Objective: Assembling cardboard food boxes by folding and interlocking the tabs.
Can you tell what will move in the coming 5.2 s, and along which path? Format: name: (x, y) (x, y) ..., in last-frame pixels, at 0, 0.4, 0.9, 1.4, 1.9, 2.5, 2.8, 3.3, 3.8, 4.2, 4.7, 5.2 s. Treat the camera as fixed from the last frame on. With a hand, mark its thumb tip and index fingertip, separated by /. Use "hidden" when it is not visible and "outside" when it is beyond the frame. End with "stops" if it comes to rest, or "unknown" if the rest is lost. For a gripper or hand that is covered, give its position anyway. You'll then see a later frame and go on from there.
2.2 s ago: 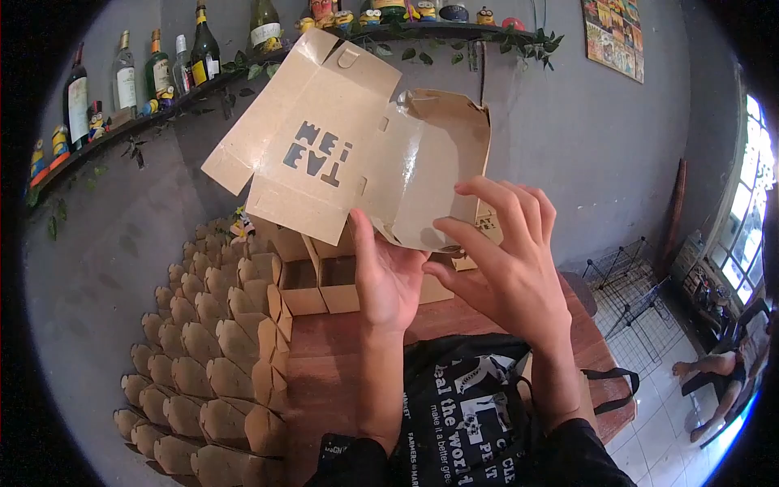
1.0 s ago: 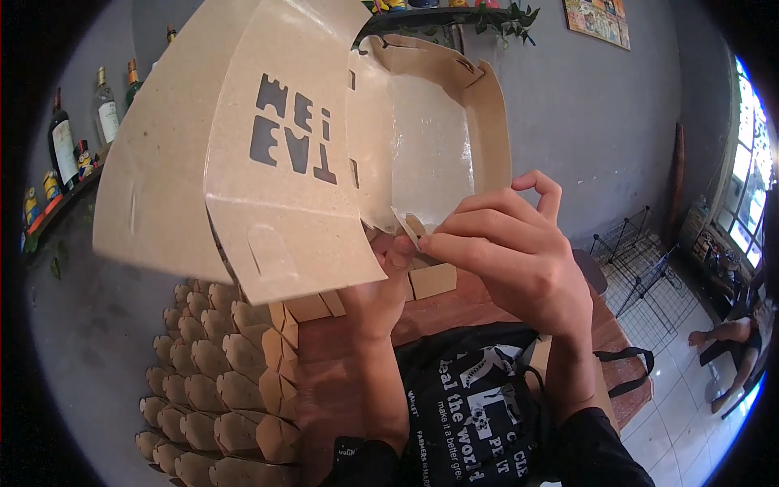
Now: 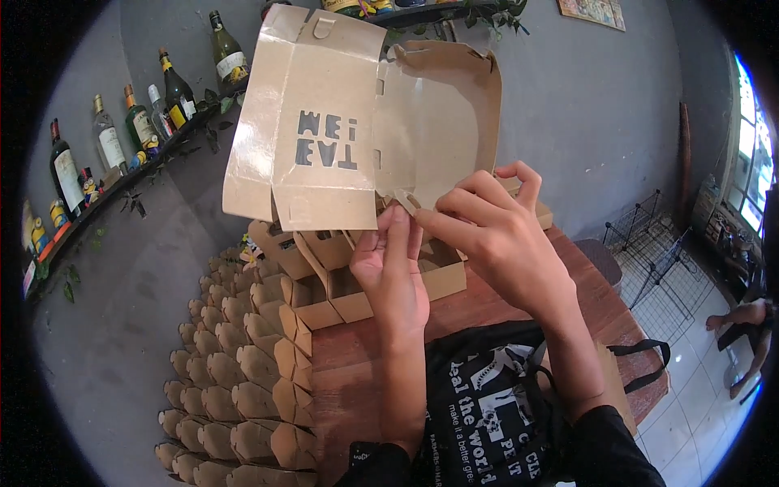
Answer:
brown cardboard food box with EAT ME cutout: (375, 128) (367, 133) (336, 180) (399, 180) (376, 149) (370, 142) (363, 160) (358, 166) (358, 174) (396, 190) (421, 211) (447, 220)
left hand: (397, 218)/(390, 202) (406, 217)/(390, 198) (407, 215)/(396, 199) (421, 235)/(404, 211) (384, 225)/(359, 206) (369, 218)/(362, 208) (369, 216)/(365, 204) (367, 213)/(356, 209) (366, 216)/(347, 207) (376, 228)/(365, 217) (405, 240)/(396, 216) (413, 250)/(395, 217)
right hand: (453, 236)/(430, 217) (447, 236)/(437, 228) (440, 266)/(422, 253) (540, 196)/(610, 86) (532, 162)/(528, 124) (497, 173)/(492, 138) (468, 192)/(476, 144) (453, 199)/(461, 154) (434, 203)/(456, 153) (478, 167)/(471, 145) (476, 184)/(465, 162) (499, 151)/(479, 142)

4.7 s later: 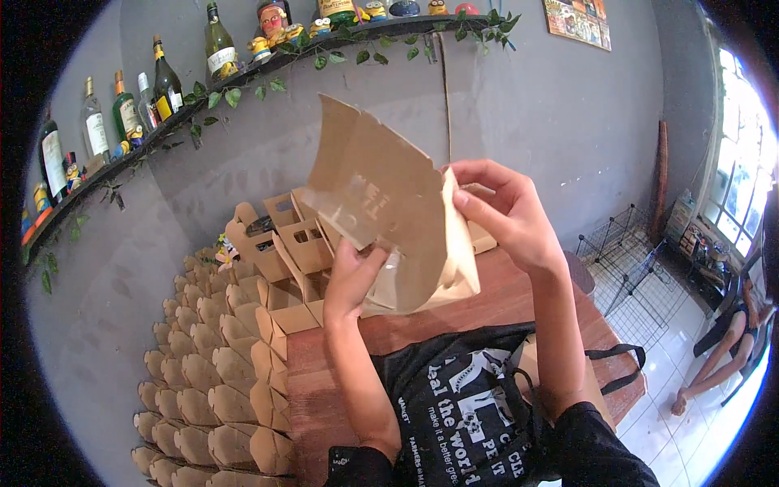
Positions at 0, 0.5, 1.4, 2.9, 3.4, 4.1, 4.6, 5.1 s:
brown cardboard food box with EAT ME cutout: (402, 217) (427, 226) (426, 256) (409, 267) (411, 288) (415, 235) (423, 254) (419, 267)
left hand: (384, 245)/(375, 221) (392, 255)/(375, 223) (358, 223)/(371, 240) (357, 235)/(336, 215) (395, 244)/(368, 230) (381, 224)/(360, 214) (403, 220)/(406, 207) (406, 225)/(390, 212)
right hand: (459, 191)/(448, 170) (482, 161)/(463, 152) (471, 173)/(465, 203) (505, 221)/(486, 210) (427, 245)/(440, 243) (450, 190)/(457, 185) (436, 216)/(447, 204) (432, 211)/(435, 216)

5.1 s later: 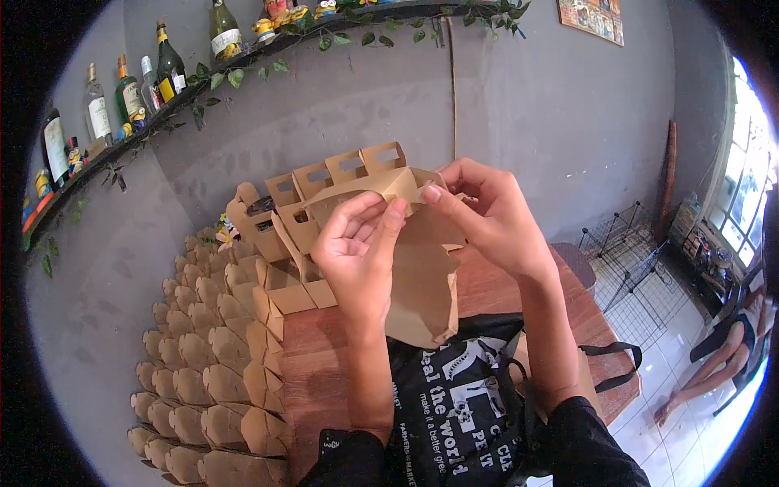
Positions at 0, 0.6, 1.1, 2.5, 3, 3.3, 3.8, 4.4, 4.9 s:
brown cardboard food box with EAT ME cutout: (414, 250) (418, 258) (420, 255) (413, 272) (404, 279) (406, 279) (409, 274) (415, 269) (419, 265)
left hand: (402, 205)/(387, 192) (409, 214)/(402, 195) (403, 215)/(395, 198) (413, 223)/(411, 209) (397, 221)/(392, 207) (400, 225)/(395, 211) (404, 225)/(397, 209) (403, 227)/(399, 213) (411, 231)/(405, 213)
right hand: (429, 192)/(432, 198) (426, 195)/(439, 193) (427, 205)/(435, 195) (428, 213)/(446, 203) (420, 215)/(435, 210) (421, 220)/(433, 215) (425, 218)/(434, 211) (433, 223)/(436, 207) (434, 223)/(436, 203)

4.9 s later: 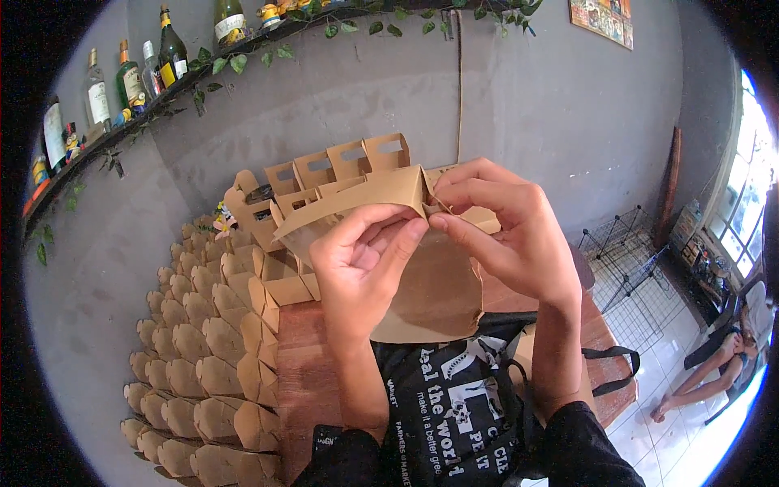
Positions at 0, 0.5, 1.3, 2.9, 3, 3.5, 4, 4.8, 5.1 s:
brown cardboard food box with EAT ME cutout: (424, 262) (428, 255) (427, 270) (434, 237) (444, 249) (436, 244) (434, 251) (447, 245) (453, 249)
left hand: (417, 227)/(411, 207) (420, 220)/(412, 202) (403, 219)/(403, 195) (360, 203)/(347, 196) (384, 207)/(366, 197) (393, 216)/(384, 210) (401, 211)/(385, 202) (403, 222)/(395, 204) (411, 220)/(393, 196)
right hand: (441, 219)/(444, 198) (448, 214)/(446, 202) (427, 222)/(436, 192) (465, 178)/(477, 179) (437, 190)/(437, 195) (431, 204)/(428, 205) (426, 219)/(424, 205) (423, 212)/(415, 196) (427, 214)/(420, 198)

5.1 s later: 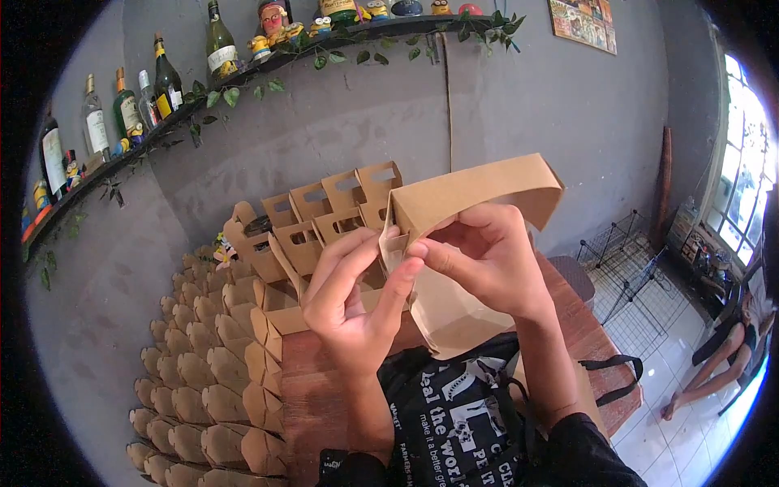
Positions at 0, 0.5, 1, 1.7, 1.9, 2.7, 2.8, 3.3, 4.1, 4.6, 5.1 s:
brown cardboard food box with EAT ME cutout: (444, 280) (462, 257) (477, 263) (426, 269) (424, 236) (399, 214) (392, 217) (391, 229) (409, 220) (396, 225) (393, 225)
left hand: (404, 254)/(386, 233) (400, 242)/(387, 225) (388, 239)/(377, 245) (337, 228)/(334, 228) (279, 259)/(319, 213) (283, 326)/(329, 234) (273, 326)/(312, 239) (272, 247)/(312, 207) (297, 253)/(291, 221) (297, 245)/(337, 207) (295, 245)/(350, 200)
right hand: (418, 248)/(411, 233) (423, 243)/(433, 237) (420, 255)/(425, 245) (463, 199)/(453, 171) (537, 144)/(508, 134) (496, 189)/(505, 141) (478, 203)/(490, 149) (475, 230)/(465, 161) (474, 290)/(485, 182) (435, 283)/(418, 242) (462, 230)/(488, 174)

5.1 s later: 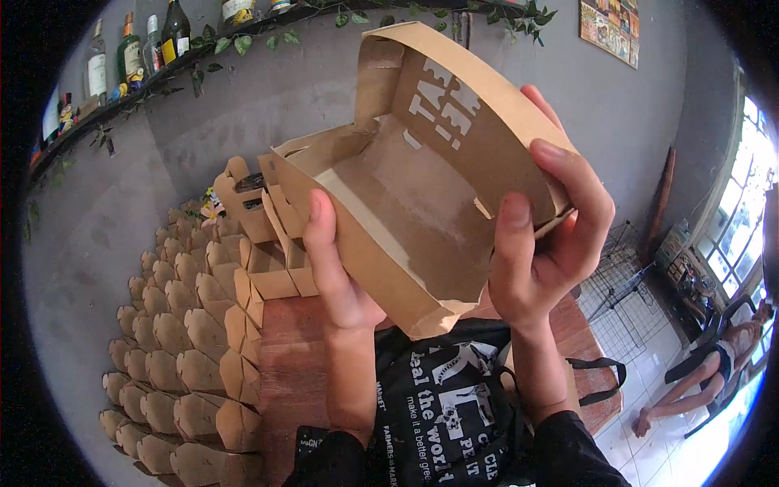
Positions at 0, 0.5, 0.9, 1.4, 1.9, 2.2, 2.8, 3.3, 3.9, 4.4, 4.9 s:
brown cardboard food box with EAT ME cutout: (420, 185) (414, 187) (404, 194) (371, 217) (352, 203) (346, 206) (364, 207) (363, 200) (437, 223) (446, 215) (423, 216)
left hand: (299, 197)/(364, 157) (310, 202)/(367, 159) (326, 183)/(382, 159) (303, 184)/(348, 158) (278, 198)/(342, 160) (270, 193)/(343, 155) (301, 217)/(347, 177) (300, 185)/(337, 148) (423, 189)/(376, 122) (408, 202)/(392, 137) (390, 205)/(348, 138)
right hand: (503, 199)/(543, 143) (508, 196)/(555, 152) (424, 260)/(446, 202) (393, 290)/(388, 257) (367, 289)/(363, 279) (364, 325)/(338, 302) (399, 280)/(390, 184) (415, 248)/(401, 163) (475, 203)/(452, 112) (481, 202)/(471, 104) (472, 192)/(429, 114)

